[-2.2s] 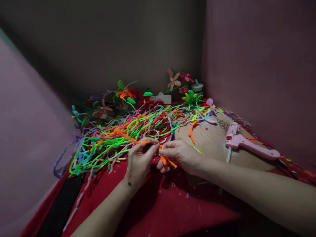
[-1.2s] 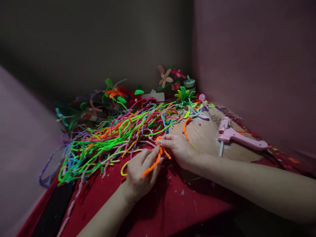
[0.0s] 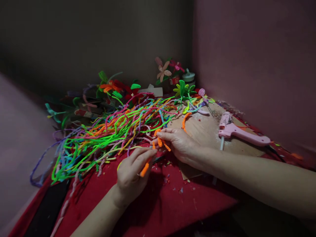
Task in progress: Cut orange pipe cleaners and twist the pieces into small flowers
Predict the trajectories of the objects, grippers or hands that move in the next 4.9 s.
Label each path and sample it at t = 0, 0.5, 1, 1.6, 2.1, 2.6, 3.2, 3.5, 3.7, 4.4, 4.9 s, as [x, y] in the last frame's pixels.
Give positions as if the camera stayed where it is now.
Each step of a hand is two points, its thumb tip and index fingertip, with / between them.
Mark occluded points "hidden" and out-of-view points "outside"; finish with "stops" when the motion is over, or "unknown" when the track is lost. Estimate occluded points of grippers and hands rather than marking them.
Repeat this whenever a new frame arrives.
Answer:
orange pipe cleaner: [156, 144] [138, 140] [139, 145] [139, 146] [140, 148] [153, 141] [136, 173] [137, 173] [148, 169] [157, 154] [128, 167]
left hand: [151, 160]/[157, 152] [134, 140]/[133, 135] [144, 143]/[146, 145] [151, 147]/[152, 153] [149, 150]/[148, 156] [145, 155]/[148, 153] [150, 154]/[146, 154] [149, 152]/[145, 154] [144, 150]/[144, 152] [138, 154]/[142, 156] [85, 164]/[93, 159]
right hand: [156, 134]/[157, 135] [150, 150]/[152, 155] [147, 157]/[149, 164] [151, 158]/[151, 168] [147, 153]/[153, 162] [150, 151]/[154, 157] [150, 151]/[149, 157] [147, 151]/[150, 160] [147, 151]/[154, 157] [148, 161]/[153, 169] [159, 168]/[164, 176]

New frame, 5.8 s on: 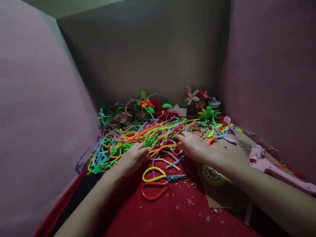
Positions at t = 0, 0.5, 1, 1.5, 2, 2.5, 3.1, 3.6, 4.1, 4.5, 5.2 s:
orange pipe cleaner: [163, 147] [155, 154] stops
orange pipe cleaner: [136, 136] [136, 136] [137, 133] [95, 112] [158, 127] [217, 123] [269, 223] [230, 210] [223, 202] [219, 198] [217, 197]
scissors with red and yellow handles: [162, 181] [162, 181] [162, 181] [162, 181] [162, 181] [162, 181] [164, 179] [158, 179] [157, 170] [158, 174] [159, 174]
left hand: [148, 153]/[149, 156] [136, 134]/[134, 133] [133, 134]/[134, 135] [89, 118]/[90, 118] [151, 138]/[151, 139] [175, 161]/[173, 169] [165, 187]/[166, 191] [152, 181]/[152, 181] [154, 177]/[164, 164] [152, 180]/[162, 167] [152, 180]/[162, 167]
right hand: [184, 142]/[178, 141] [158, 132]/[159, 135] [146, 131]/[144, 133] [152, 140]/[151, 142] [157, 119]/[149, 120] [207, 114]/[204, 115] [200, 135]/[197, 136] [186, 161]/[182, 169] [187, 159]/[191, 172] [186, 161]/[190, 172] [185, 163]/[191, 174]

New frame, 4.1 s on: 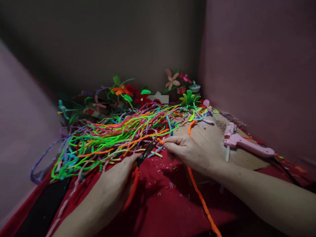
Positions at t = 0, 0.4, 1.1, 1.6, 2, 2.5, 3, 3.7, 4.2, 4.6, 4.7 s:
orange pipe cleaner: [196, 186] [195, 187] [195, 188] [194, 188] [194, 190] [194, 193] [195, 193] [195, 193] [198, 205] [189, 204] [189, 204]
scissors with red and yellow handles: [138, 163] [140, 166] [142, 166] [147, 167] [148, 167] [150, 171] [150, 171] [139, 163] [134, 159] [133, 161] [132, 162]
left hand: [132, 171]/[143, 156] [131, 175]/[142, 159] [130, 174]/[142, 159] [139, 178]/[148, 161] [138, 177]/[145, 160] [140, 178]/[145, 163] [141, 177]/[145, 167] [140, 167]/[142, 153] [153, 163]/[152, 159] [151, 167]/[152, 165] [150, 168]/[151, 165]
right hand: [166, 146]/[170, 159] [166, 148]/[169, 159] [164, 150]/[169, 161] [165, 149]/[169, 160] [166, 151]/[174, 160] [167, 152]/[175, 160] [167, 151]/[174, 160] [165, 153]/[172, 164] [160, 171]/[156, 177] [155, 170]/[156, 182] [154, 172]/[156, 183]

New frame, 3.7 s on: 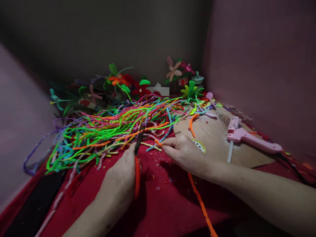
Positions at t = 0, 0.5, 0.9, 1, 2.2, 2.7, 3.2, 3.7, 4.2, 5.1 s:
orange pipe cleaner: [195, 188] [197, 202] [188, 202] [187, 203] [185, 195] [184, 187] [183, 187] [183, 187] stops
scissors with red and yellow handles: [137, 156] [130, 154] [127, 157] [126, 158] [122, 151] [142, 163] [142, 164] stops
left hand: [137, 161]/[140, 146] [151, 158]/[150, 153] [148, 161]/[150, 159] [147, 163]/[148, 160] [142, 156]/[141, 150] [135, 169]/[145, 156] [134, 172]/[147, 160] [134, 174]/[145, 163] [129, 172]/[143, 159] [130, 171]/[141, 161]
right hand: [165, 147]/[171, 158] [159, 165]/[155, 171] [153, 164]/[154, 177] [152, 166]/[154, 178] [154, 161]/[158, 166] [165, 147]/[164, 150] [163, 145]/[164, 147] [162, 146]/[166, 149] [164, 145]/[167, 148] [162, 147]/[168, 148]

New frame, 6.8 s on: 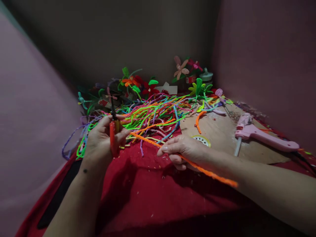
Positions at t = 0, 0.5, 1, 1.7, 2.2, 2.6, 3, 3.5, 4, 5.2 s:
orange pipe cleaner: [180, 156] [176, 150] [156, 148] [157, 151] [156, 148] [156, 136] [162, 128] [163, 129] [163, 130] [147, 145]
scissors with red and yellow handles: [115, 125] [138, 136] [130, 135] [139, 140] [137, 139] [144, 143] [149, 145] [150, 145] [131, 137] [127, 135]
left hand: [132, 131]/[126, 120] [153, 142]/[150, 137] [143, 136]/[141, 128] [157, 141]/[151, 132] [154, 139]/[151, 136] unknown
right hand: [162, 151]/[159, 156] [162, 146]/[160, 153] [161, 152]/[156, 160] [158, 153]/[158, 160] [159, 151]/[161, 155] [164, 142]/[166, 145] [171, 135]/[168, 139] [171, 138]/[171, 142] [167, 135]/[170, 138] [160, 159]/[160, 160]

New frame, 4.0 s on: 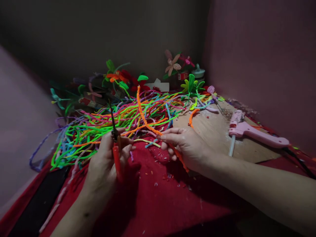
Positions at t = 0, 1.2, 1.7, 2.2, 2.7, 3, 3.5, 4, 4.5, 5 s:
orange pipe cleaner: [155, 132] [135, 151] [135, 140] [126, 135] [118, 103] [114, 93] [131, 94] [134, 93] [141, 90] [117, 119]
scissors with red and yellow handles: [116, 142] [108, 142] [126, 145] [120, 144] [139, 147] [141, 149] [140, 148] [141, 149] [144, 151] [127, 156]
left hand: [137, 148]/[128, 130] [132, 142]/[122, 140] [146, 147]/[140, 147] [139, 143]/[137, 146] [136, 156]/[140, 139] [136, 156]/[140, 140] [131, 156]/[138, 140] [134, 158]/[139, 142] [137, 160]/[144, 145] [140, 157]/[132, 138]
right hand: [159, 138]/[162, 140] [151, 166]/[152, 167] [151, 161]/[151, 163] [153, 152]/[154, 152] [162, 134]/[161, 134] [164, 135]/[163, 134] [163, 135]/[165, 134] [165, 133]/[164, 134] [163, 137]/[163, 135] [162, 144]/[161, 143]

